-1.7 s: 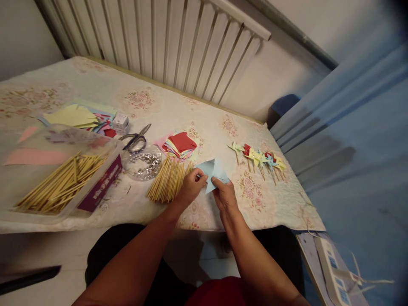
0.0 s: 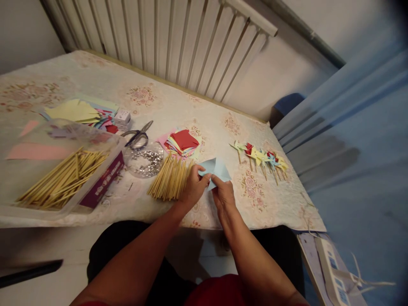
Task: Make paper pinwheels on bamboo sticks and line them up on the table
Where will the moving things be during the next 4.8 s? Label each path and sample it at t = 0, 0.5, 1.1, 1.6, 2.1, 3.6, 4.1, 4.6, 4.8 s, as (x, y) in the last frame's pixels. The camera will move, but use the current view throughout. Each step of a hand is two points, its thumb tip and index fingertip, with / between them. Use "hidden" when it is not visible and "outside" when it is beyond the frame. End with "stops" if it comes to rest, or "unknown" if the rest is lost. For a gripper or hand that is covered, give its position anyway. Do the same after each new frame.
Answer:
light blue paper pinwheel: (214, 173) (213, 173) (210, 175) (213, 181) stops
left hand: (209, 174)/(204, 171) (212, 177)/(209, 175) (210, 175)/(208, 175) (213, 182)/(212, 180) stops
right hand: (212, 175)/(215, 172) (213, 176)/(215, 169) (213, 177)/(213, 173) (216, 183)/(216, 181) stops

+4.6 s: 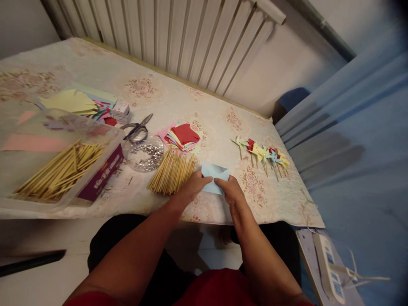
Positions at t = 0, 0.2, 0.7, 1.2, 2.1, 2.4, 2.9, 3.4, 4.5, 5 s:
left hand: (215, 179)/(215, 177) (215, 180)/(215, 178) (214, 177)/(213, 173) (214, 176)/(212, 172) (212, 176)/(210, 176) (212, 177)/(210, 177) (213, 177)/(213, 176) (213, 178)/(214, 176) (215, 183)/(216, 181) (214, 190)/(218, 189)
right hand: (214, 179)/(214, 175) (215, 179)/(215, 175) (220, 183)/(221, 179) (223, 184)/(223, 182) (215, 187)/(213, 187) (216, 182)/(217, 186) (215, 179)/(216, 183) (216, 180)/(216, 183) (234, 170)/(236, 164) (219, 187)/(217, 187)

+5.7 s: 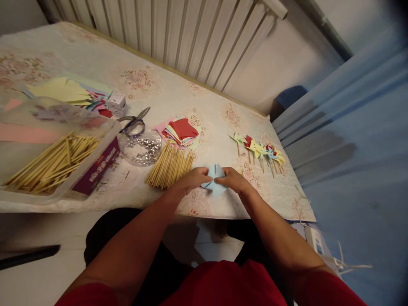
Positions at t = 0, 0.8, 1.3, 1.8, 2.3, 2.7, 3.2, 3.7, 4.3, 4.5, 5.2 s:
light blue paper pinwheel: (214, 180) (211, 171) stops
left hand: (214, 180)/(215, 179) (212, 172)/(210, 172) (212, 171)/(211, 168) (212, 171)/(211, 168) (212, 172)/(210, 171) stops
right hand: (216, 180)/(216, 181) (212, 171)/(212, 170) (217, 173)/(216, 170) (221, 176)/(224, 170) (216, 182)/(212, 179) (215, 176)/(214, 182) (214, 174)/(215, 179) (214, 176)/(216, 180) (213, 176)/(215, 181) (213, 176)/(214, 181) (223, 170)/(224, 176)

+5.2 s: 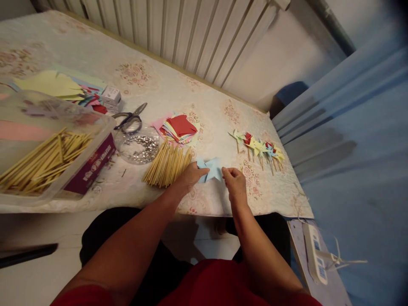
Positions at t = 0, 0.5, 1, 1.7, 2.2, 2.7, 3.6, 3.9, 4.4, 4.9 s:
light blue paper pinwheel: (210, 170) (214, 173) (215, 176) (212, 182) (215, 176) (212, 169) (209, 168) (209, 168) (207, 166) (206, 166)
left hand: (212, 171)/(209, 172) (215, 176)/(215, 175) (213, 179)/(213, 178) (210, 183)/(212, 184) (212, 168)/(213, 172) (213, 172)/(211, 169) (211, 169)/(212, 166) (211, 169)/(212, 165) (208, 166)/(207, 160) (207, 167)/(207, 163)
right hand: (222, 168)/(223, 174) (224, 172)/(219, 173) (227, 170)/(220, 169) (215, 182)/(213, 184) (217, 176)/(218, 178) (214, 170)/(213, 171) (211, 169)/(210, 169) (212, 168)/(211, 169) (227, 176)/(224, 177) (223, 179)/(221, 176)

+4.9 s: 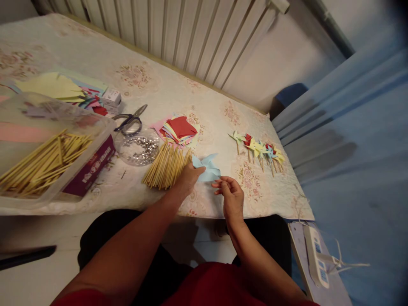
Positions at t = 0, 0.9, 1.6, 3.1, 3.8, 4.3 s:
light blue paper pinwheel: (207, 167) (209, 168) (208, 170) (210, 171) (214, 175) (213, 174)
left hand: (207, 168)/(207, 165) (212, 172)/(211, 170) (211, 172)/(213, 168) (213, 172)/(213, 171) (213, 177)/(212, 177) (213, 176)/(214, 175)
right hand: (223, 181)/(221, 178) (214, 175)/(214, 178) (215, 175)/(215, 179) (227, 167)/(227, 172) (214, 177)/(217, 179) (225, 169)/(224, 174)

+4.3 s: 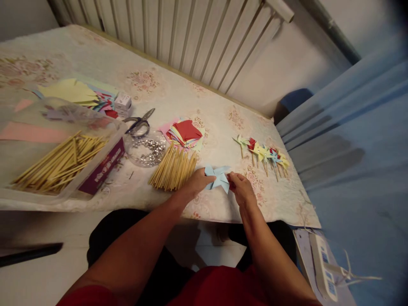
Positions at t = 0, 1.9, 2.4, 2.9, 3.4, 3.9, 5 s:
light blue paper pinwheel: (217, 177) hidden (208, 171) (210, 171) (211, 170) stops
small metal pin: hidden hidden (182, 140) hidden hidden hidden (221, 172)
right hand: (230, 173)/(228, 177) (145, 150)/(141, 152) (188, 139)/(189, 141) (231, 190)/(230, 194) (230, 192)/(227, 193) (230, 191)/(227, 195) (227, 175)/(225, 178)

